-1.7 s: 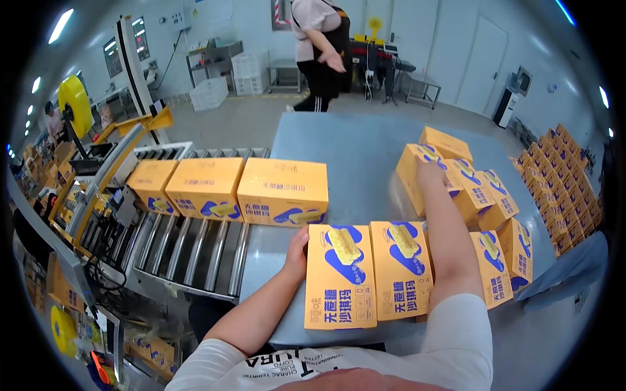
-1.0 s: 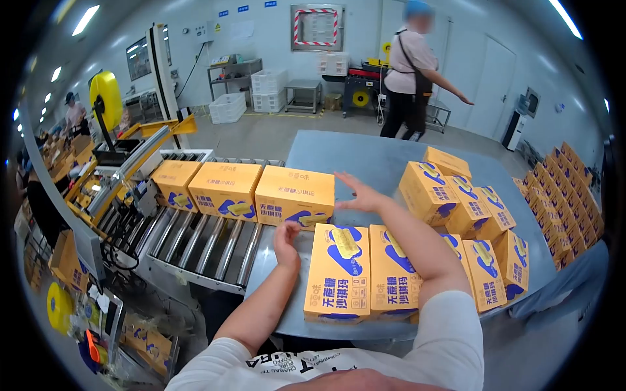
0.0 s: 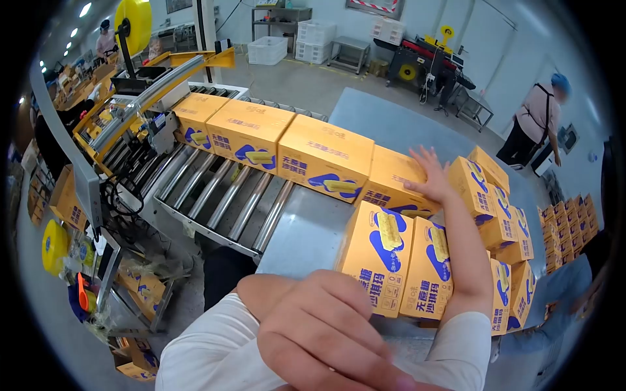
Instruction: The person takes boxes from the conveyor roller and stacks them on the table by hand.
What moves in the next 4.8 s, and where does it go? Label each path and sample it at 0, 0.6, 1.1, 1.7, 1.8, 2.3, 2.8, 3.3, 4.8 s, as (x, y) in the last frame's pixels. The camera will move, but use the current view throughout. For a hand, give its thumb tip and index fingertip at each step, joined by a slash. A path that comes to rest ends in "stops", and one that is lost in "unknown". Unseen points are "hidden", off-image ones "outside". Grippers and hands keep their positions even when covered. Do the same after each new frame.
yellow snack box: (401, 184) (403, 178) (425, 189) stops
yellow snack box: (326, 156) (326, 156) (289, 149) (354, 151) (363, 150) (418, 167) (336, 157) stops
yellow snack box: (249, 134) (249, 134) (249, 134) (249, 134) (249, 134) (249, 134) (374, 142) (429, 175) (429, 175)
yellow snack box: (199, 119) (199, 119) (199, 119) (199, 119) (199, 119) (199, 119) (199, 119) (199, 119) (428, 172)
left hand: outside (271, 354)/(274, 356) (210, 336)/(167, 318) (199, 349)/(184, 344) (220, 353)/(207, 351) (205, 347)/(193, 339) (205, 342)/(208, 331) (206, 344)/(211, 333) (223, 344)/(235, 336)
right hand: (403, 190)/(413, 153) (409, 189)/(412, 160) (365, 182)/(359, 129) (375, 187)/(379, 173) (382, 184)/(385, 172) (412, 167)/(422, 153) (394, 170)/(404, 136) (383, 152)/(389, 143) (411, 176)/(424, 172)

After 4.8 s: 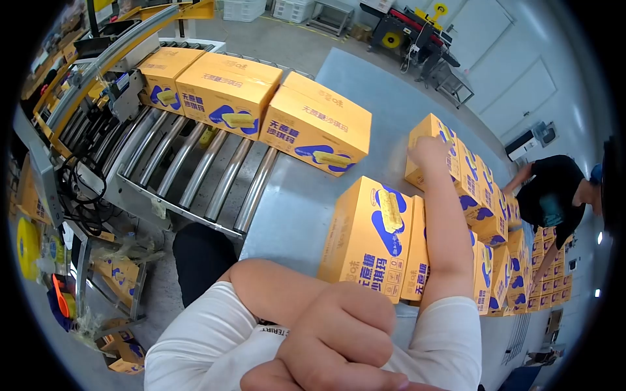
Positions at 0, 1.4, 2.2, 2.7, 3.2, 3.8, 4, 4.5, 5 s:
yellow snack box: (431, 152) hidden (507, 198) stops
yellow snack box: (318, 122) (405, 145) (470, 176) (493, 190) stops
yellow snack box: (228, 93) (228, 93) (371, 115) (423, 144) (486, 176) (490, 183) stops
yellow snack box: (168, 76) (168, 76) (168, 76) (168, 76) (168, 76) (442, 168) (464, 168) (484, 168) (484, 168)
yellow snack box: hidden (427, 139) (427, 139) (427, 139) (427, 139) (427, 139) (427, 139) (427, 139) (414, 143)
left hand: outside outside outside (454, 359)/(491, 317) (451, 360)/(447, 346) outside outside unknown
right hand: (405, 150)/(418, 147) (370, 157)/(379, 128) (359, 149)/(369, 110) (357, 157)/(349, 134) (420, 149)/(426, 140) (367, 173)/(367, 119) (378, 159)/(382, 113) (378, 165)/(385, 131) (374, 173)/(378, 115)

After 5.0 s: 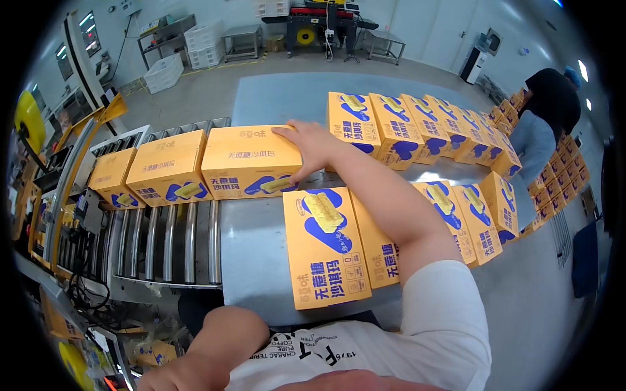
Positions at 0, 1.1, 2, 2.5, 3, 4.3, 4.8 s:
yellow snack box: (252, 161) (325, 142) (358, 141) stops
yellow snack box: (168, 168) (168, 168) (253, 125) (306, 138) (308, 145) stops
yellow snack box: (115, 179) (115, 179) (115, 179) (115, 179) (115, 179) (381, 251) (383, 248)
yellow snack box: hidden hidden (105, 184) (105, 184) (105, 184) (105, 184) (238, 220)
right hand: (296, 183)/(275, 129) (292, 150)/(310, 143) (278, 155)/(262, 111) (268, 169)/(274, 155) (274, 290)/(260, 261) (357, 320)/(353, 299) (359, 318)/(361, 286)

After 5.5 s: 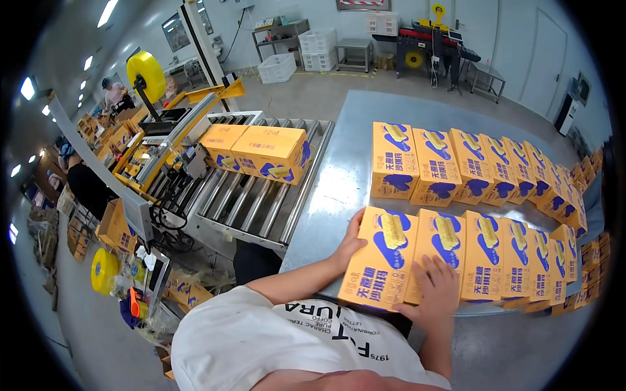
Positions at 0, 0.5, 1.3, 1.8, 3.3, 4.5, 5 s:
yellow snack box: (437, 254) (469, 252) (471, 256) (473, 259) hidden (510, 257) (512, 260)
yellow snack box: (379, 257) (413, 263) (413, 263) (413, 263) (413, 263) (474, 260) (477, 263)
yellow snack box: (270, 153) (284, 154) (425, 255) stops
yellow snack box: (223, 146) (223, 146) (223, 146) (252, 168) (369, 246) stops
yellow snack box: hidden hidden (220, 146) (220, 146) (260, 167) (316, 237) (317, 229)
left hand: (368, 241)/(371, 208) (339, 126)/(326, 114) (355, 224)/(352, 183) (282, 155)/(277, 138) (283, 193)/(254, 175) (288, 233)/(303, 213) (292, 223)/(308, 202)
right hand: (391, 305)/(419, 267) (440, 287)/(460, 258) (449, 288)/(468, 257) (446, 286)/(464, 259) (477, 272)/(496, 257) (484, 267)/(502, 259) (485, 268)/(503, 260)

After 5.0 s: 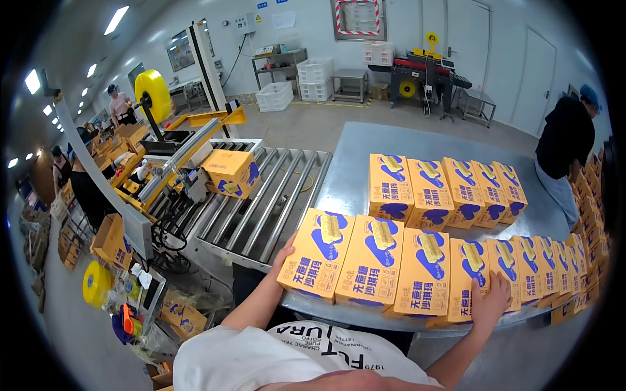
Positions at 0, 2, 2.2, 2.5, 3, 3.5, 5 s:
yellow snack box: (468, 280) hidden hidden hidden hidden (545, 265) (545, 265)
yellow snack box: (423, 274) (423, 274) (423, 274) (423, 274) (423, 274) (427, 272) (528, 265)
yellow snack box: (370, 262) (370, 262) (370, 262) (370, 262) (370, 262) (377, 269) (504, 264)
yellow snack box: (316, 254) (337, 263) (337, 263) (337, 263) (337, 263) (330, 260) (468, 265)
yellow snack box: (231, 172) (231, 172) (231, 172) (231, 172) (231, 172) (231, 172) (398, 280)

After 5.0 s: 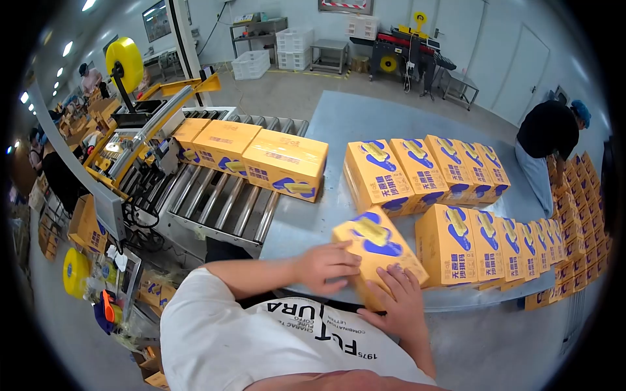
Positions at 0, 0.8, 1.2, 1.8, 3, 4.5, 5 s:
yellow snack box: (379, 256) (389, 264) (419, 262) (407, 280) hidden hidden hidden
yellow snack box: (286, 164) (284, 221) (363, 250) (375, 253) stops
yellow snack box: (227, 147) (227, 147) (227, 147) (227, 147) (359, 155) (336, 148) (336, 148)
yellow snack box: (190, 138) (190, 138) (190, 138) (190, 138) (190, 138) (288, 132) (311, 153)
left hand: (346, 278)/(358, 259) (258, 213)/(270, 206) (349, 258)/(355, 241) (338, 209)/(336, 203) (328, 186)/(330, 188) (340, 197)/(343, 200) (350, 209)/(353, 210)
right hand: (367, 309)/(373, 284) (370, 292)/(396, 260) (388, 283)/(418, 261) (339, 213)/(340, 200) (339, 139)/(362, 111) (300, 156)/(305, 125) (262, 149)/(259, 109)

